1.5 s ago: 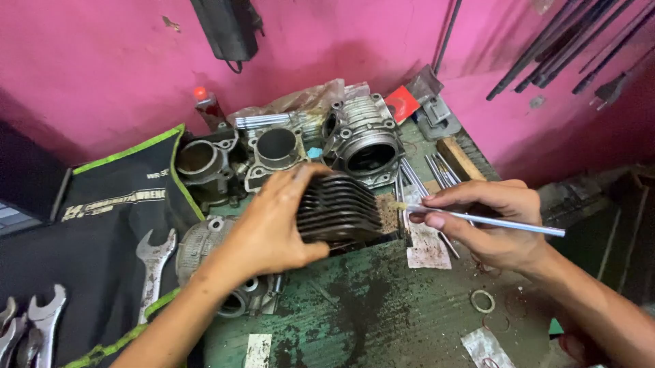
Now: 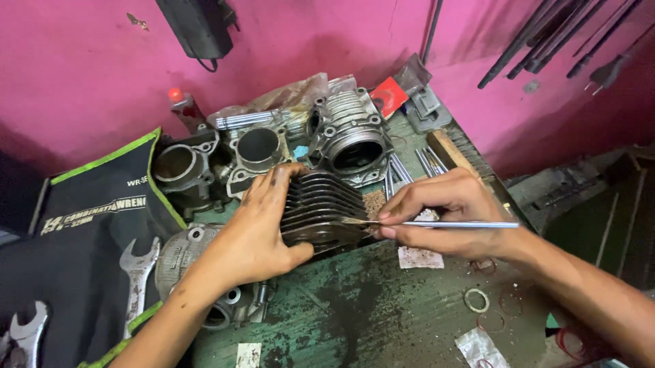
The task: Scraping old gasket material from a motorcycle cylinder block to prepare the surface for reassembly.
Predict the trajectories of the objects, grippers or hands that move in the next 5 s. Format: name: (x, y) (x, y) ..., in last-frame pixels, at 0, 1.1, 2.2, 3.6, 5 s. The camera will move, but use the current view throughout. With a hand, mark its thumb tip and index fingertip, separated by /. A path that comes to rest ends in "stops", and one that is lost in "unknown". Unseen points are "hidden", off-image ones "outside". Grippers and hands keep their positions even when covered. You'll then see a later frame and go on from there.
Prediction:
thin silver-handled brush: (430, 224) (446, 222) (430, 203) (425, 217) (425, 214)
right hand: (388, 236)/(391, 229) (392, 231)/(403, 231) (389, 221)/(389, 217) (385, 219)/(380, 215) (388, 221)/(389, 212)

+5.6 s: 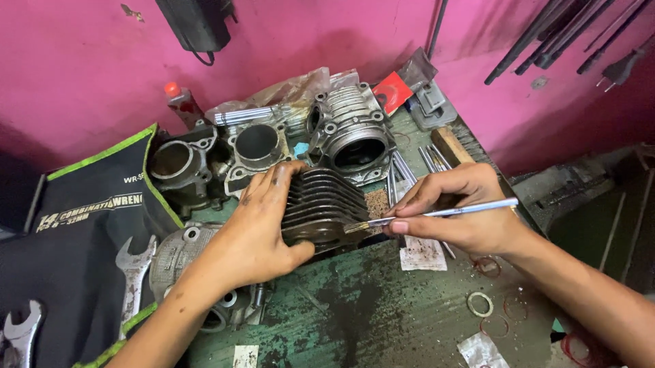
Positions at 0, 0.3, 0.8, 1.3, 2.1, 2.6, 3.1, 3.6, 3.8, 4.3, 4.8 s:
thin silver-handled brush: (432, 215) (442, 189) (429, 196) (437, 197) (446, 205) (436, 213) (438, 214) (437, 209) (435, 227) (433, 231) (438, 217)
right hand: (396, 229)/(403, 219) (401, 196)/(411, 187) (398, 209)/(409, 203) (402, 205)/(411, 196) (403, 208)/(404, 204) (395, 218)/(391, 213) (397, 226)/(397, 221) (397, 220)/(391, 215) (393, 239)/(391, 231) (398, 245)/(386, 228) (391, 232)/(384, 219)

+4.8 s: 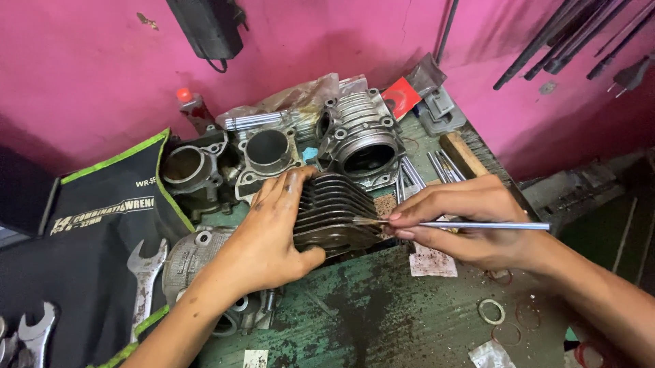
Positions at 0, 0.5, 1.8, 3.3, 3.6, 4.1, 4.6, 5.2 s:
thin silver-handled brush: (451, 224) (451, 211) (447, 221) (464, 222) (470, 223) (451, 219) (463, 212) (464, 219)
right hand: (403, 238)/(396, 225) (405, 229)/(392, 217) (402, 234)/(397, 224) (410, 236)/(407, 225) (415, 231)/(411, 223) (401, 232)/(394, 221) (408, 227)/(400, 216) (406, 230)/(402, 225)

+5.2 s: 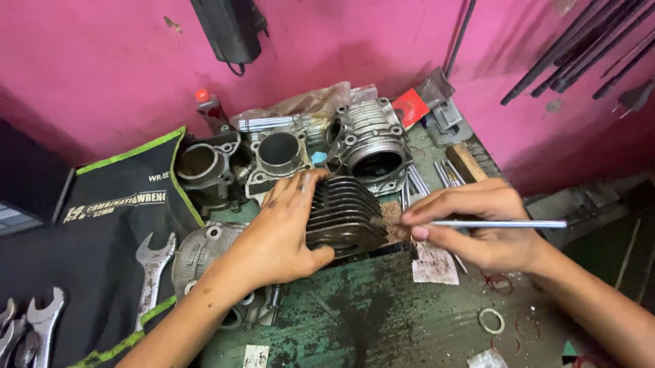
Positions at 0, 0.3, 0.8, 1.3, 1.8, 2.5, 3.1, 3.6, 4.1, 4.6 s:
dark finned cylinder block: (342, 218) (341, 217) (340, 218) (340, 217) (344, 216) (340, 222) (342, 235) stops
thin silver-handled brush: (470, 223) (480, 236) (442, 280) (443, 285) (479, 229) (470, 196) (474, 184) (435, 182) (433, 168) (430, 162)
left hand: (333, 252)/(331, 179) (330, 252)/(330, 176) (330, 252)/(330, 178) (330, 252)/(331, 181) (357, 253)/(351, 182) (357, 228)/(331, 192) (347, 214)/(313, 171) (343, 223)/(335, 168) (336, 222)/(332, 170) (336, 220)/(334, 168)
right hand: (413, 232)/(410, 227) (418, 241)/(413, 232) (397, 268)/(389, 255) (392, 275)/(382, 261) (419, 235)/(424, 223) (419, 200)/(422, 189) (426, 185)/(427, 173) (392, 187)/(393, 175) (395, 171)/(400, 167) (390, 169)/(389, 159)

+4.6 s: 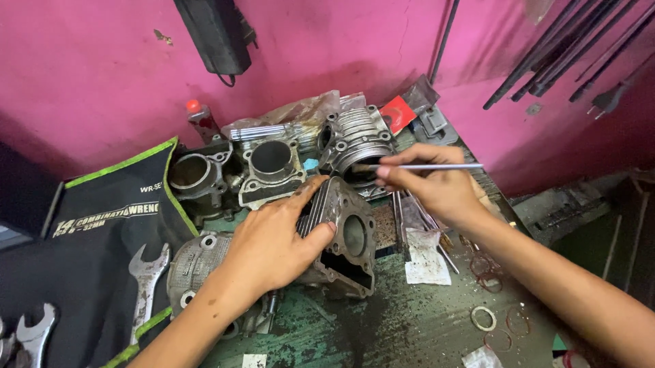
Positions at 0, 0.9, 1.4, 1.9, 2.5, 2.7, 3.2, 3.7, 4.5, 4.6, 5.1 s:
thin silver-handled brush: (418, 167) (418, 186) (414, 189) (422, 183) (424, 184) (425, 178) (419, 183) (415, 190) (424, 177) (416, 186) (425, 181)
left hand: (328, 226)/(325, 175) (325, 227)/(332, 182) (325, 227)/(334, 176) (323, 229)/(332, 177) (320, 229)/(331, 177) (321, 229)/(331, 176) (321, 220)/(326, 172) (321, 217)/(328, 171) (321, 214)/(330, 173) (322, 214)/(331, 175) (333, 237)/(336, 173)
right hand: (379, 174)/(379, 165) (382, 190)/(380, 181) (376, 197)/(372, 190) (384, 189)/(382, 179) (386, 192)/(384, 181) (386, 179)/(385, 172) (382, 190)/(379, 183) (378, 199)/(375, 190) (384, 183)/(384, 172) (378, 196)/(380, 186) (385, 188)/(387, 179)

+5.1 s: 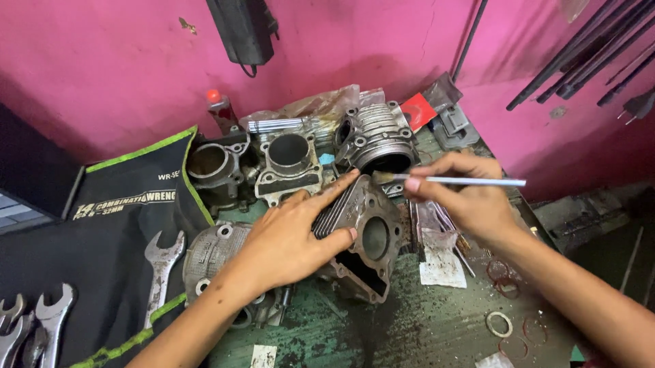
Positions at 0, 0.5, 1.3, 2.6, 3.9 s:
left hand: (353, 232)/(358, 167) (343, 226)/(357, 165) stops

